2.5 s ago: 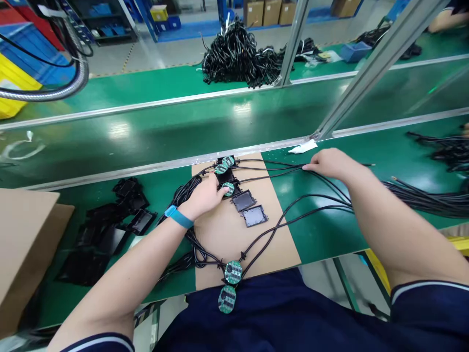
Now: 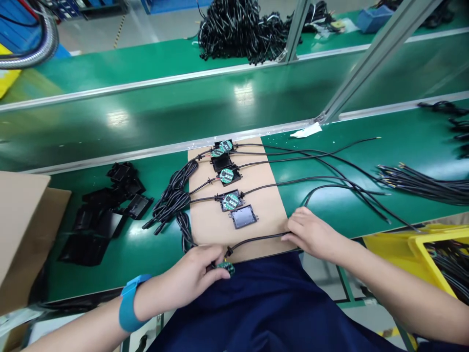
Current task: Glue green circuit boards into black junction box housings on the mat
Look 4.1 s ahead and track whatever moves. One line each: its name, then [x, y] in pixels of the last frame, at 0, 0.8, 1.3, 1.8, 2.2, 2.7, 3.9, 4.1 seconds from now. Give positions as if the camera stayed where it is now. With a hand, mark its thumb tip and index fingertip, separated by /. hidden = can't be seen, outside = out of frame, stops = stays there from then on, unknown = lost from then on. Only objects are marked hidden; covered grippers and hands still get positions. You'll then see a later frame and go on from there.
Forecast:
white glue tube: [307, 131] [307, 131] [300, 131] [291, 127] [284, 146] [267, 114] [232, 136] [232, 140]
round green circuit board with cables: [227, 267] [239, 215] [241, 216] stops
right hand: [283, 235]/[291, 236] [335, 166]/[349, 170] [306, 113]/[311, 117] [287, 124]/[282, 128] [293, 139]/[280, 145] [254, 109]/[255, 117] [221, 134]/[221, 137] [224, 136]/[221, 138]

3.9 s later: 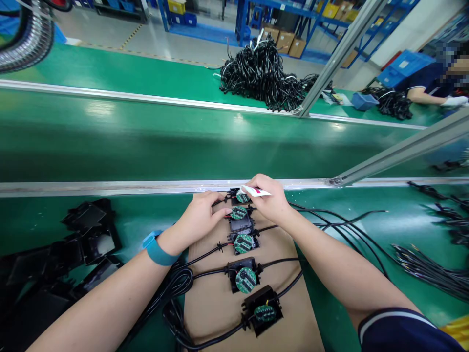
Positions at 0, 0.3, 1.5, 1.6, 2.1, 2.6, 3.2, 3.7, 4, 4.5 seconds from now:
white glue tube: [256, 192] [256, 195] [265, 202] [260, 202] [260, 206] [263, 203] [260, 205] [271, 203] [278, 204] [254, 216]
left hand: [230, 209]/[227, 201] [230, 210]/[227, 201] [230, 210]/[226, 201] [229, 211]/[226, 201] [229, 211]/[227, 201] [229, 212]/[227, 201] [229, 211]/[227, 201] [228, 217]/[224, 210] [226, 219]/[222, 226] [224, 220]/[222, 227]
right hand: [248, 190]/[247, 194] [249, 193]/[246, 195] [257, 200]/[252, 200] [255, 200]/[249, 199] [255, 206]/[250, 204] [255, 201]/[250, 201] [253, 203]/[249, 203] [258, 200]/[258, 200] [262, 203]/[266, 208] [249, 213]/[244, 218]

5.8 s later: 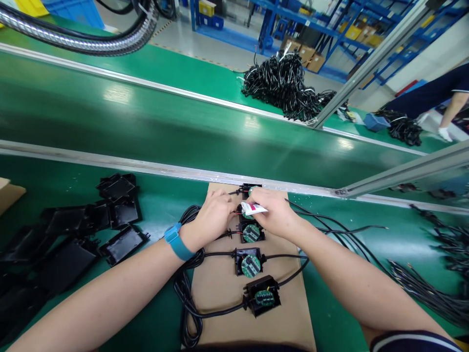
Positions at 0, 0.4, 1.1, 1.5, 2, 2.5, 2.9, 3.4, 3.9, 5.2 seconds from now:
white glue tube: [253, 208] [258, 210] [300, 219] [297, 260] [275, 258] [280, 263] [271, 260] [267, 259] [272, 264] [280, 299]
left hand: [238, 210]/[235, 215] [238, 211]/[236, 214] [238, 216]/[240, 210] [234, 235]/[230, 228] [231, 241]/[228, 241] [227, 238]/[227, 241] [226, 237]/[226, 243] [227, 237]/[226, 243] [227, 237]/[226, 242] [231, 261]/[235, 256]
right hand: [253, 207]/[251, 212] [259, 207]/[258, 213] [283, 218]/[283, 221] [277, 246]/[277, 246] [266, 249]/[261, 249] [269, 255]/[265, 254] [261, 253]/[256, 252] [258, 251]/[255, 254] [261, 260]/[258, 257] [264, 285]/[262, 289]

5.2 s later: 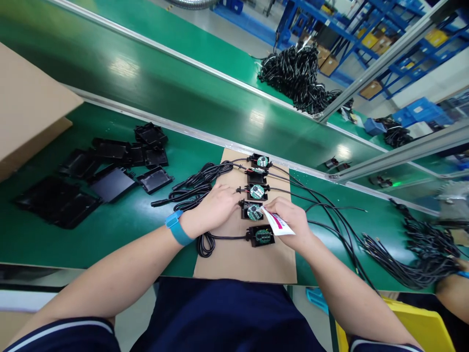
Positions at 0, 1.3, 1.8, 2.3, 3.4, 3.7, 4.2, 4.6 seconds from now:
white glue tube: [278, 223] [267, 222] [267, 223] [272, 229] [308, 277] [288, 274] [285, 272] [284, 273]
left hand: [239, 205]/[242, 202] [239, 201]/[239, 204] [239, 201]/[240, 203] [239, 200]/[239, 204] [252, 240]/[249, 242] [255, 242]/[248, 245] stops
right hand: [266, 216]/[265, 216] [259, 217]/[256, 217] [259, 217]/[255, 217] [263, 223]/[262, 224] [292, 255]/[290, 256] [282, 253]/[276, 255] stops

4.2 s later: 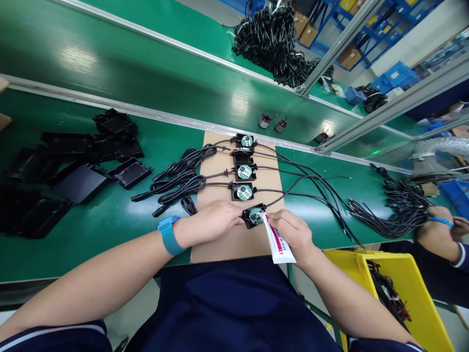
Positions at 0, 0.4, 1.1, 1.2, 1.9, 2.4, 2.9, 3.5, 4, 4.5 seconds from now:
white glue tube: [278, 242] [277, 244] [282, 239] [286, 239] [279, 255] [281, 247] [285, 241] [323, 218] [318, 150] [328, 156]
round green circuit board with cables: [256, 215] [256, 216] [256, 215] [256, 215] [257, 216] [256, 216] [256, 216] [258, 214] [263, 213] [268, 216]
black junction box housing: [254, 216] [253, 217] [254, 216] [254, 216] [254, 216] [254, 216] [254, 216] [256, 215] [262, 214] [266, 214]
left hand: [248, 221]/[242, 225] [248, 221]/[240, 226] [249, 222]/[243, 226] [248, 221]/[243, 226] [248, 220]/[244, 225] [248, 221]/[243, 226] [246, 221]/[241, 226] [245, 220]/[245, 224] [250, 221]/[244, 223] [247, 221]/[249, 218]
right hand: [272, 225]/[266, 229] [271, 227]/[266, 230] [276, 223]/[269, 223] [278, 224]/[271, 224] [271, 237]/[264, 239] [273, 231]/[268, 234] [277, 228]/[272, 229] [303, 205]/[305, 208] [329, 144]/[325, 146] unknown

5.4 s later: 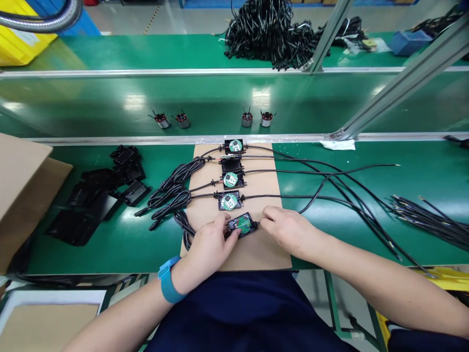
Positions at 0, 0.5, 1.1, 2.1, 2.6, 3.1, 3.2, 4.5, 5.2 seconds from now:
round green circuit board with cables: [243, 225] [244, 228] [243, 236] stops
black junction box housing: [241, 226] [243, 229] [243, 237] [246, 239] [245, 239] [244, 238] [246, 240] [239, 240] [241, 241]
left hand: [237, 230]/[232, 220] [238, 232]/[233, 227] [237, 239]/[233, 233] [236, 238]/[236, 231] [235, 237]/[236, 231] [237, 238]/[235, 231] [237, 238]/[236, 231] [225, 244]/[228, 246] [220, 249]/[226, 246]
right hand: [270, 225]/[267, 230] [264, 228]/[263, 234] [255, 246]/[262, 252] [262, 239]/[260, 244] [261, 241]/[261, 246] [263, 245]/[261, 245] [259, 244]/[256, 238] [246, 243]/[245, 244] [245, 260]/[237, 238]

